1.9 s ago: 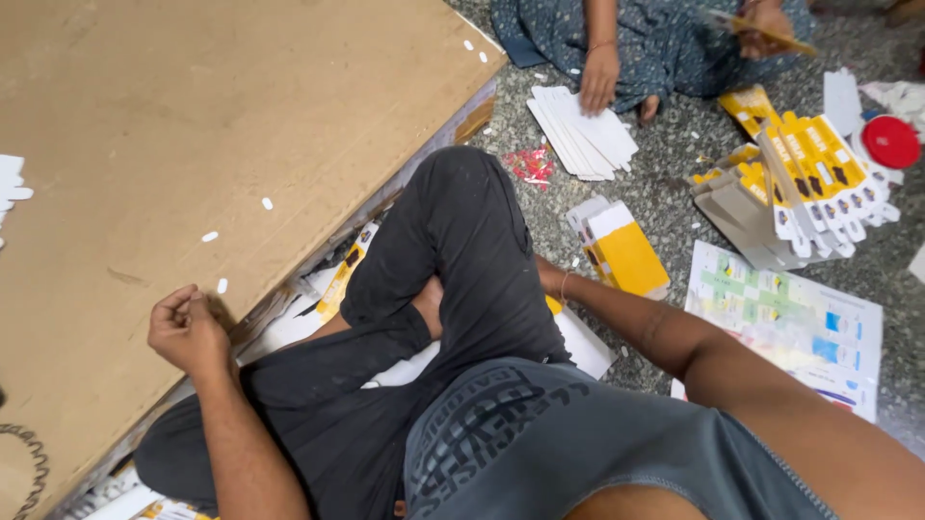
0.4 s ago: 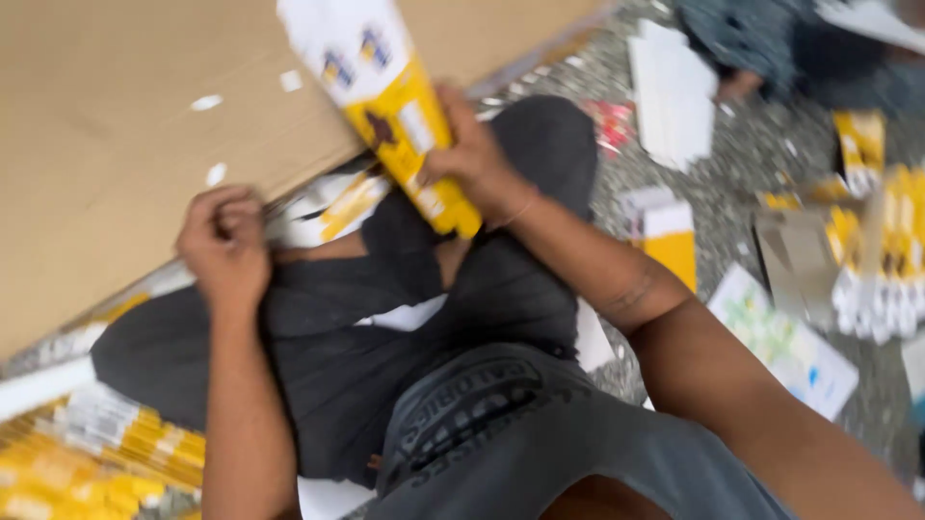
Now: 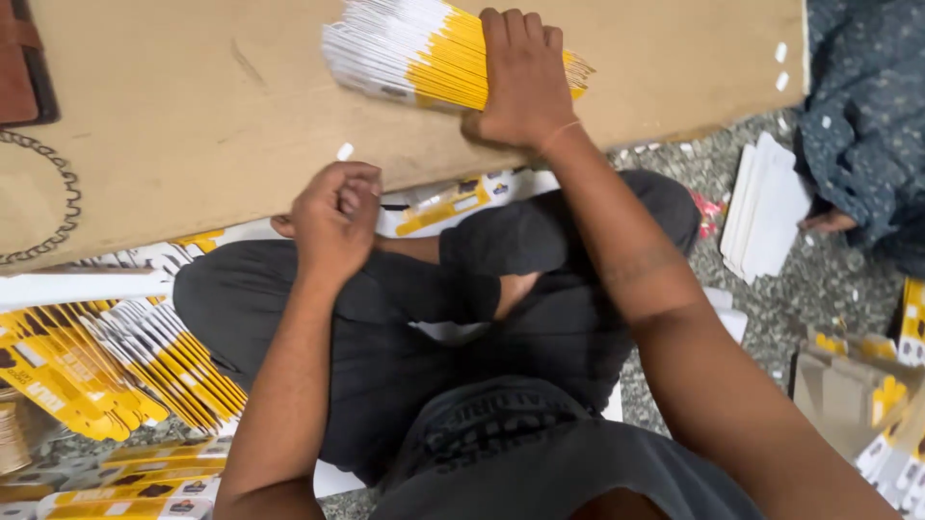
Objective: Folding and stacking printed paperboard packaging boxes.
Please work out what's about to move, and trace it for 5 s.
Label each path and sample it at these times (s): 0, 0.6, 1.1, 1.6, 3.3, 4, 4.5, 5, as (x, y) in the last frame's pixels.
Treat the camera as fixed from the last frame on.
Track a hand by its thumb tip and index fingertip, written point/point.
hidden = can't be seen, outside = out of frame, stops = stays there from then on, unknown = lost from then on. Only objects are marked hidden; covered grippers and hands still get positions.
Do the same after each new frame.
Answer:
stack of yellow and white flat cartons: (441, 55) (418, 75) (427, 78) (424, 101) (428, 83) (497, 67) (466, 55) (481, 61)
left hand: (367, 188)/(369, 170) (394, 148)/(364, 36) (406, 134)/(355, 9) (410, 130)/(417, 24) (414, 144)/(384, 20) (446, 147)/(401, 11) (433, 136)/(379, 8) (442, 134)/(397, 7)
right hand: (477, 102)/(494, 9) (468, 132)/(466, 15) (464, 138)/(479, 33) (452, 148)/(467, 79) (462, 140)/(474, 6) outside outside unknown

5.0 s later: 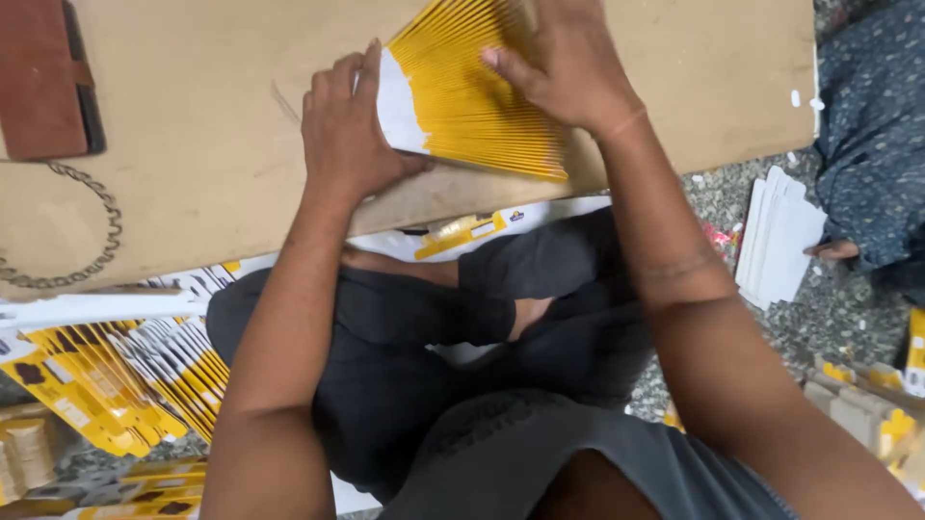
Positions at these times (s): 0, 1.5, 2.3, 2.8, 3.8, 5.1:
stack of yellow and white flat cartons: (462, 94) (478, 72) (488, 88) (489, 88) (493, 93) (464, 92)
left hand: (426, 168)/(377, 43) (426, 152)/(390, 38) (437, 155)/(414, 43) (441, 157)/(415, 42) (444, 154)/(422, 46) (422, 144)/(394, 59)

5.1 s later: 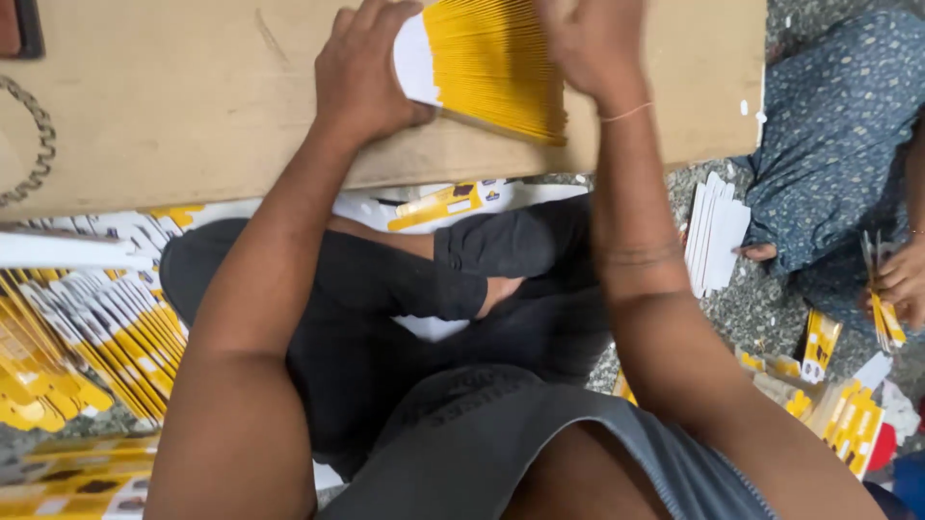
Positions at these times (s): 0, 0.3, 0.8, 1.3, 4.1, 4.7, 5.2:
stack of yellow and white flat cartons: (477, 61) (459, 50) (453, 81) (489, 224) (476, 122) stops
left hand: (429, 106)/(418, 11) (426, 112)/(417, 21) (431, 133)/(411, 21) (471, 250)/(507, 225) (453, 173)/(428, 54) (455, 181)/(437, 59) (453, 175)/(432, 62)
right hand: outside/(568, 36) (449, 98)/outside (475, 138)/(486, 68) (510, 254)/(473, 236) (631, 57)/(566, 20) (552, 56)/(543, 55) (549, 64)/(536, 58)

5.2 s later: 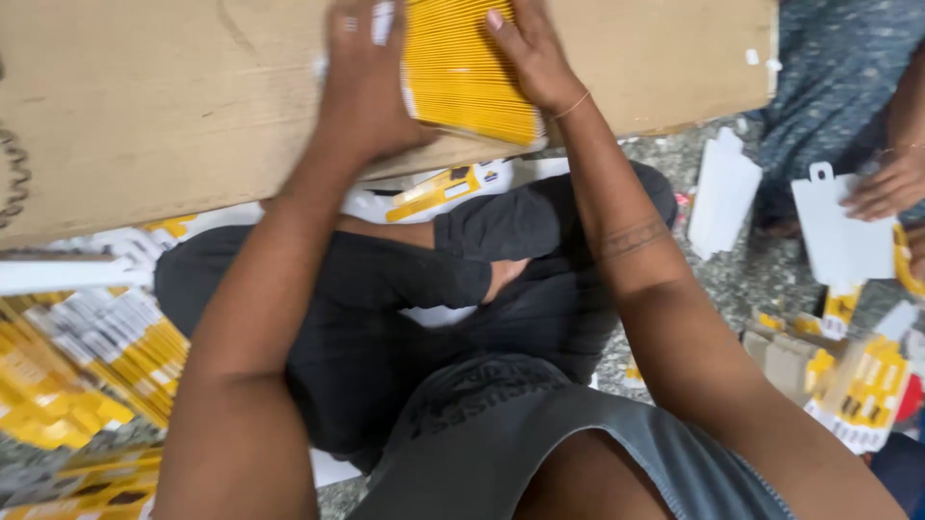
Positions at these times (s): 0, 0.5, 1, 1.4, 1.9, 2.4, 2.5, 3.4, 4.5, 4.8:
stack of yellow and white flat cartons: (454, 69) (443, 80) (446, 70) (445, 53) (452, 69) (455, 58) (454, 60) (458, 65) (472, 56) (463, 42)
left hand: (434, 124)/outside (421, 136)/(382, 9) (424, 120)/outside (417, 113)/outside (420, 130)/outside (427, 123)/outside (425, 121)/outside (429, 123)/outside (437, 116)/outside (431, 95)/(421, 8)
right hand: outside (477, 16)/(503, 13) (558, 41)/outside (558, 52)/outside (521, 22)/outside (507, 125)/(533, 66) (498, 122)/(524, 67) (514, 67)/(521, 59) outside (476, 29)/outside

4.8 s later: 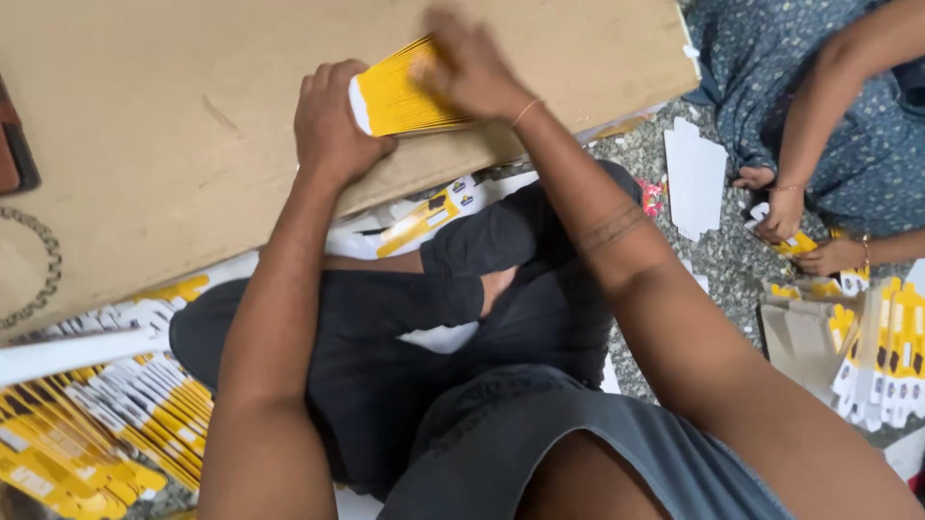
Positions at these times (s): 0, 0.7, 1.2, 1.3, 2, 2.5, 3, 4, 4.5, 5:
stack of yellow and white flat cartons: (408, 90) (370, 79) (358, 118) (367, 123) stops
left hand: (390, 138)/(364, 70) (340, 103)/(268, 44) (373, 112)/(314, 61) (382, 110)/(316, 56) (381, 107)/(301, 49) (369, 104)/(303, 50) (362, 106)/(310, 52) (353, 110)/(330, 69) (349, 114)/(328, 70) (349, 119)/(349, 89)
right hand: (417, 77)/(430, 17) (401, 135)/(427, 87) (376, 149)/(396, 112) (387, 128)/(390, 112) (395, 117)/(396, 88) (383, 117)/(391, 91) (377, 117)/(387, 97) (368, 119)/(379, 95) (360, 121)/(376, 97) (351, 123)/(368, 100)

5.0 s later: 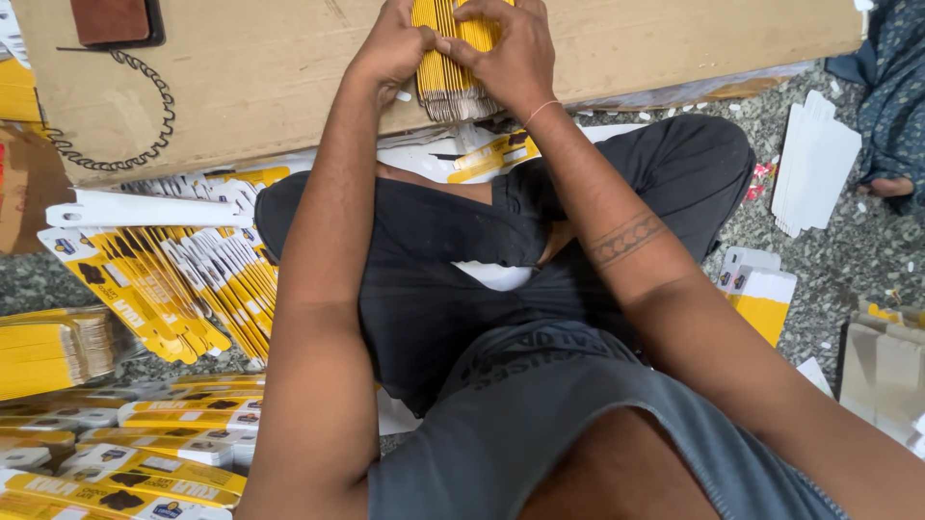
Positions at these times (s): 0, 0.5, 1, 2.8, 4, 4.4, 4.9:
stack of yellow and white flat cartons: (457, 49) (455, 53) (456, 52) (480, 41) outside (503, 28) (508, 32)
left hand: (441, 41)/(446, 8) (433, 44)/(437, 16) (432, 48)/(442, 19) (75, 293)/(54, 298) unknown
right hand: (442, 44)/(464, 20) (439, 52)/(461, 25) (437, 51)/(454, 26) (506, 87)/(523, 56) (498, 65)/outside (497, 89)/(542, 21) (499, 104)/(525, 22)

